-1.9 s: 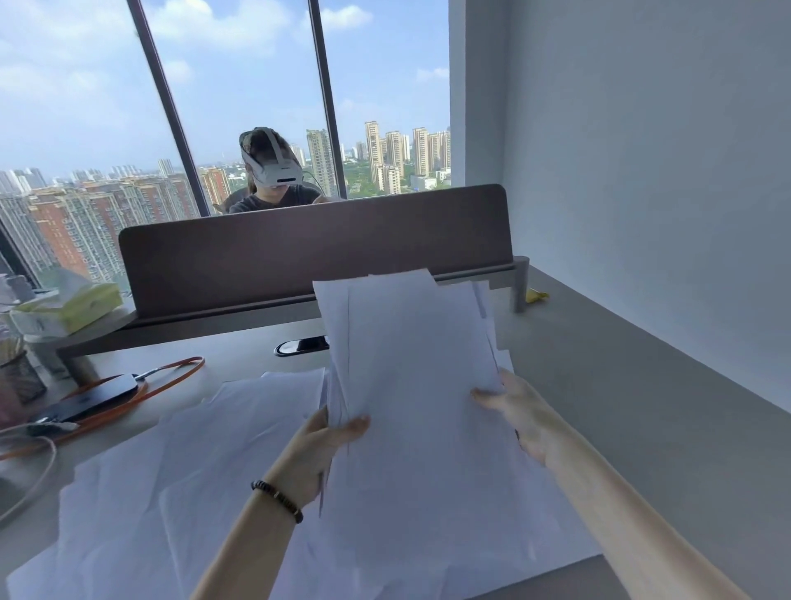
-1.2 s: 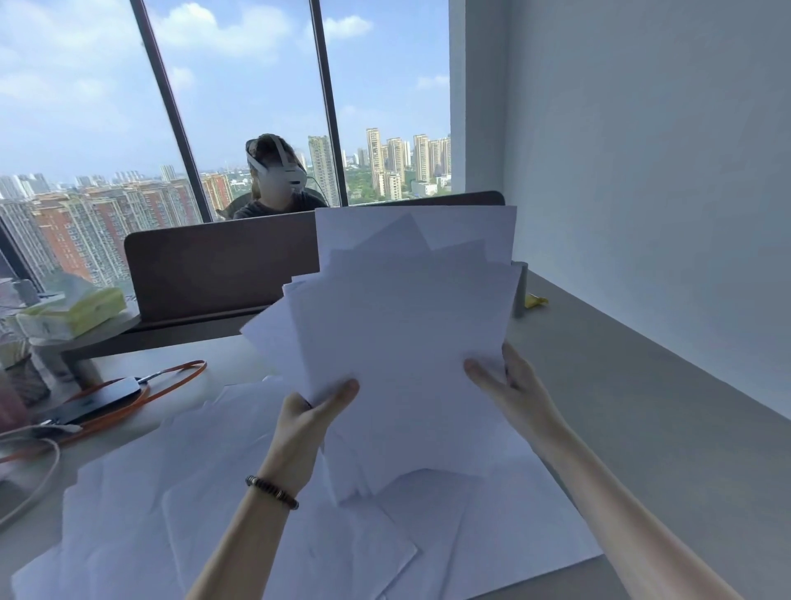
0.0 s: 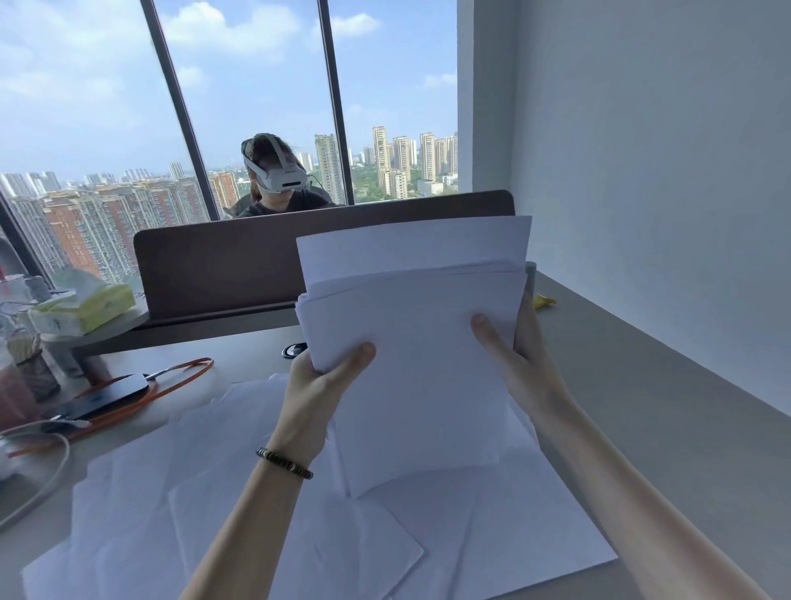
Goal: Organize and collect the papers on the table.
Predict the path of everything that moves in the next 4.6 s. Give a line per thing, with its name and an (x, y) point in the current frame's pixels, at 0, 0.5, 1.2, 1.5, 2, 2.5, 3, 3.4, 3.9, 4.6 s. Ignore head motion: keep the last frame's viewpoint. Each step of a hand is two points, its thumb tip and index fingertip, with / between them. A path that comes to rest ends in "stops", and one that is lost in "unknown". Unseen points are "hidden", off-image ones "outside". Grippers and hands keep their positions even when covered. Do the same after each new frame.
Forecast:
stack of white paper: (418, 359) (411, 351) (409, 370) (396, 368) (343, 452) (357, 451) (350, 450) (361, 460) (352, 449) (376, 445)
bunch of white paper sheets: (525, 520) (525, 520) (525, 520) (525, 520) (525, 520) (470, 465) (471, 454) (474, 454) (485, 432) (480, 429)
left hand: (374, 351)/(374, 340) (381, 378)/(382, 372) (383, 403)/(381, 389) (364, 388)/(373, 401) (305, 455)/(314, 461) (318, 450)/(323, 457) (310, 445)/(315, 451) (322, 454)/(325, 458) (312, 440)/(316, 445) (344, 436)/(339, 442)
right hand: (476, 313)/(488, 272) (464, 351)/(460, 329) (462, 368)/(460, 341) (450, 376)/(444, 348) (446, 444)/(462, 423) (451, 443)/(474, 408) (510, 402)/(525, 414) (483, 412)/(498, 412) (505, 407)/(513, 404) (482, 406)/(496, 408)

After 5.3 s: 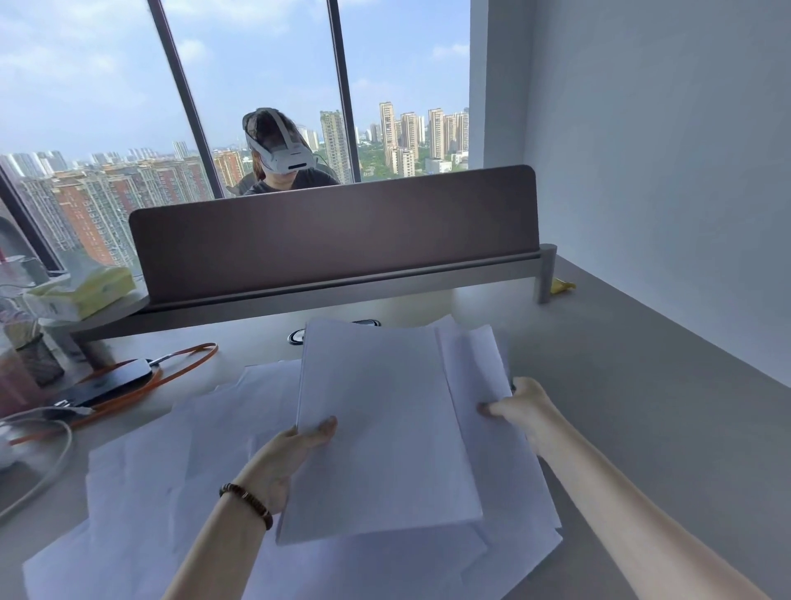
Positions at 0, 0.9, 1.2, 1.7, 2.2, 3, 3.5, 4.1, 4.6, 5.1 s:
stack of white paper: (381, 430) (379, 442) (377, 473) (324, 434) (409, 393) (406, 360) (406, 371) (411, 366) (397, 367) (379, 423)
bunch of white paper sheets: (501, 439) (502, 423) (442, 338) (407, 474) hidden hidden hidden hidden hidden hidden
left hand: (339, 422)/(343, 426) (332, 434)/(340, 445) (329, 434)/(337, 447) (340, 409)/(352, 415) (367, 415)/(371, 403) (365, 377)/(371, 370) (367, 364)/(366, 353) (388, 402)/(384, 388) (366, 389)/(372, 375) (333, 418)/(340, 418)
right hand: (473, 415)/(488, 405) (475, 310)/(475, 316) (494, 255)/(487, 245) (466, 395)/(466, 379) (467, 389)/(452, 361) (477, 341)/(469, 318) (472, 325)/(478, 279) (470, 367)/(462, 342) (455, 361)/(455, 357) (457, 371)/(435, 402)

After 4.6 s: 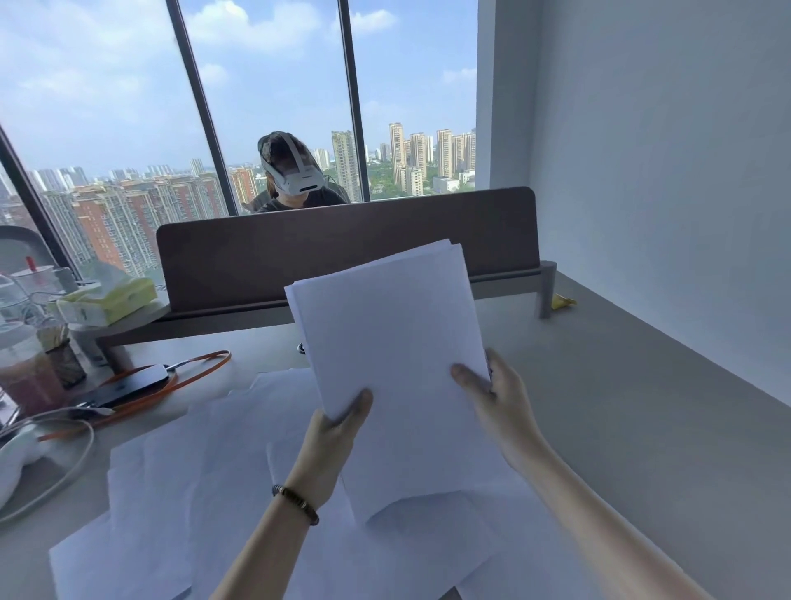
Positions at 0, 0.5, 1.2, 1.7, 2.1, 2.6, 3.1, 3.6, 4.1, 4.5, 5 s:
stack of white paper: (402, 371) (384, 424) (328, 463) (308, 508) (322, 522) (292, 512) (233, 531) (183, 540) (192, 536) (214, 524) (213, 528)
bunch of white paper sheets: (531, 544) (531, 544) (531, 544) (488, 514) (490, 546) (452, 476) (350, 439) (326, 481) (321, 503) (337, 495) (381, 501)
left hand: (372, 391)/(378, 379) (341, 418)/(348, 419) (277, 458)/(291, 460) (259, 499)/(269, 502) (275, 506)/(281, 510) (243, 493)/(253, 495) (179, 511)/(193, 511) (149, 527)/(171, 525) (180, 511)/(197, 515) (223, 492)/(236, 501) (172, 510)/(187, 514)
right hand: (456, 367)/(456, 364) (457, 376)/(437, 406) (448, 474)/(463, 450) (513, 474)/(529, 459) (501, 486)/(513, 448) (481, 429)/(478, 408) (409, 351)/(398, 347) (399, 450)/(395, 444) (392, 467)/(412, 473) (393, 476)/(400, 468) (438, 477)/(437, 477)

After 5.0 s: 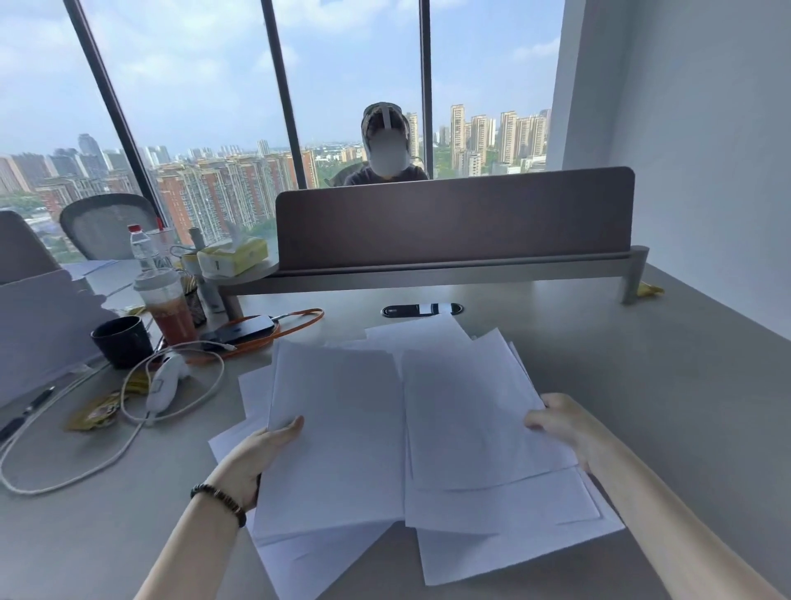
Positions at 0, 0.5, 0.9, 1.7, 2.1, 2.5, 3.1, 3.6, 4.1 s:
stack of white paper: (336, 439) (353, 432) (361, 444) (350, 423) (347, 415) (438, 383) (432, 353) stops
bunch of white paper sheets: (484, 433) (484, 434) (499, 419) (480, 365) (442, 403) hidden hidden hidden hidden
left hand: (306, 419)/(316, 425) (339, 415)/(346, 422) (344, 421)/(344, 428) (353, 387)/(361, 405) (382, 377)/(380, 385) (387, 385)/(393, 383) (388, 372)/(392, 366) (388, 371)/(391, 360) (392, 377)/(395, 366)
right hand: (526, 428)/(522, 429) (514, 422)/(505, 413) (516, 382)/(521, 383) (516, 332)/(512, 328) (486, 390)/(476, 384) (486, 373)/(483, 348) (507, 333)/(494, 317) (505, 319)/(502, 319) (486, 350)/(480, 334)

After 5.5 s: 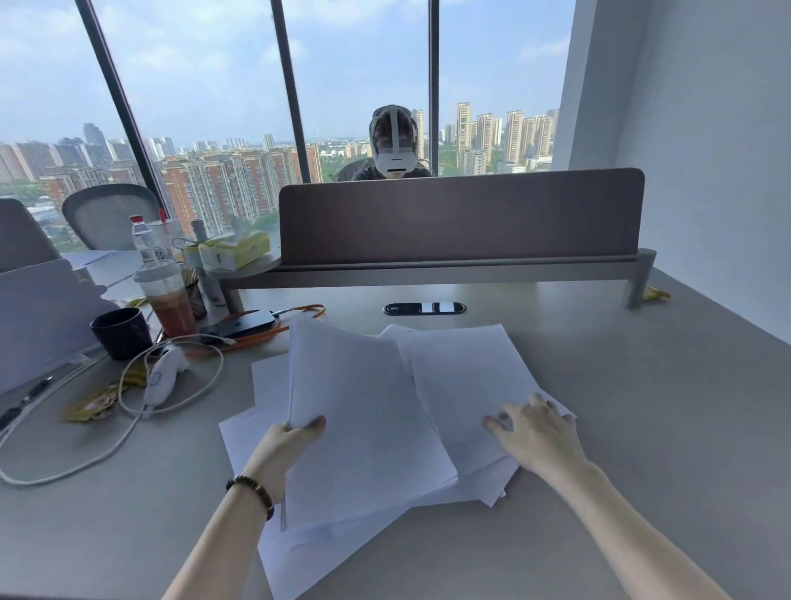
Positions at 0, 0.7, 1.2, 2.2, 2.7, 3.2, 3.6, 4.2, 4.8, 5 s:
stack of white paper: (361, 423) (367, 412) (370, 397) (381, 429) (404, 427) (408, 430) (410, 430) (377, 431) (362, 451) (417, 422)
bunch of white paper sheets: (476, 390) (489, 403) (515, 406) (486, 412) (510, 418) (521, 404) (530, 381) (477, 365) (453, 381) (454, 399)
left hand: (327, 420)/(324, 426) (333, 408)/(337, 409) (341, 400)/(348, 407) (350, 416)/(347, 420) (371, 415)/(372, 416) (378, 419)/(375, 419) (386, 420)/(375, 427) (370, 391)/(355, 405) (376, 397)/(373, 410) (373, 383)/(371, 401)
right hand: (485, 419)/(504, 423) (533, 418)/(552, 408) (573, 437)/(554, 426) (506, 420)/(526, 411) (518, 417)/(525, 409) (511, 408)/(512, 397) (506, 353)/(510, 353) (498, 332)/(509, 317) (511, 392)/(509, 375) (506, 405)/(505, 391)

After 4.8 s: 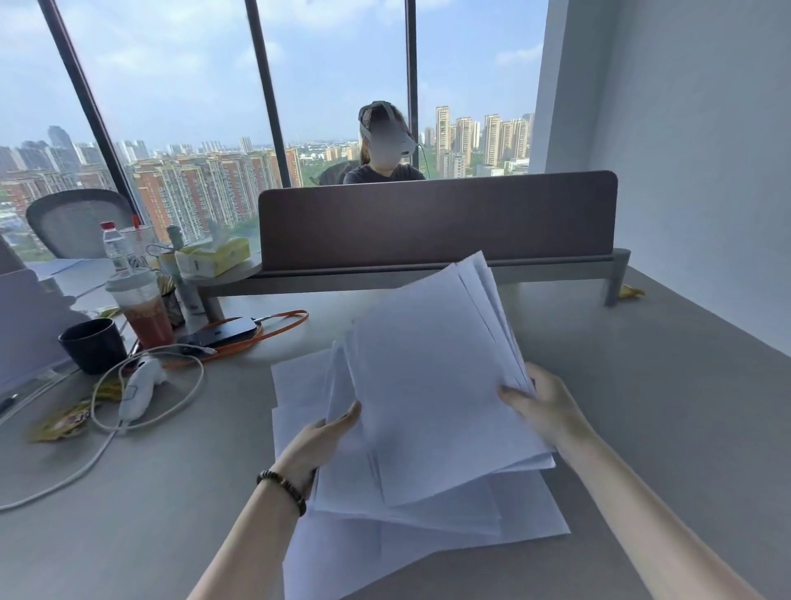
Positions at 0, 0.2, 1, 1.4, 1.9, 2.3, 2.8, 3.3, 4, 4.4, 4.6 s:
stack of white paper: (350, 458) (404, 426) (415, 346) (420, 365) (413, 359) (394, 379) (328, 429) (326, 422) (357, 414) (357, 416) (362, 418)
bunch of white paper sheets: (439, 384) (441, 402) hidden hidden hidden hidden hidden hidden hidden hidden hidden
bunch of white paper sheets: (525, 507) (525, 507) (525, 507) (525, 507) (525, 507) (525, 507) (465, 429) (448, 414) (446, 397) (447, 433) (452, 438)
left hand: (363, 402)/(360, 416) (359, 389)/(357, 406) (370, 386)/(375, 372) (372, 369)/(376, 359) (385, 390)/(387, 379) (352, 382)/(358, 384) (285, 418)/(292, 425) (285, 413)/(293, 417) (317, 401)/(322, 406) stops
right hand: (496, 393)/(494, 375) (492, 405)/(490, 392) (479, 372)/(472, 353) (488, 335)/(482, 310) (483, 360)/(466, 340) (476, 363)/(460, 385) (456, 434)/(488, 413) (441, 412)/(458, 388) (433, 416)/(461, 384) (454, 380)/(466, 376) (444, 387)/(460, 379)

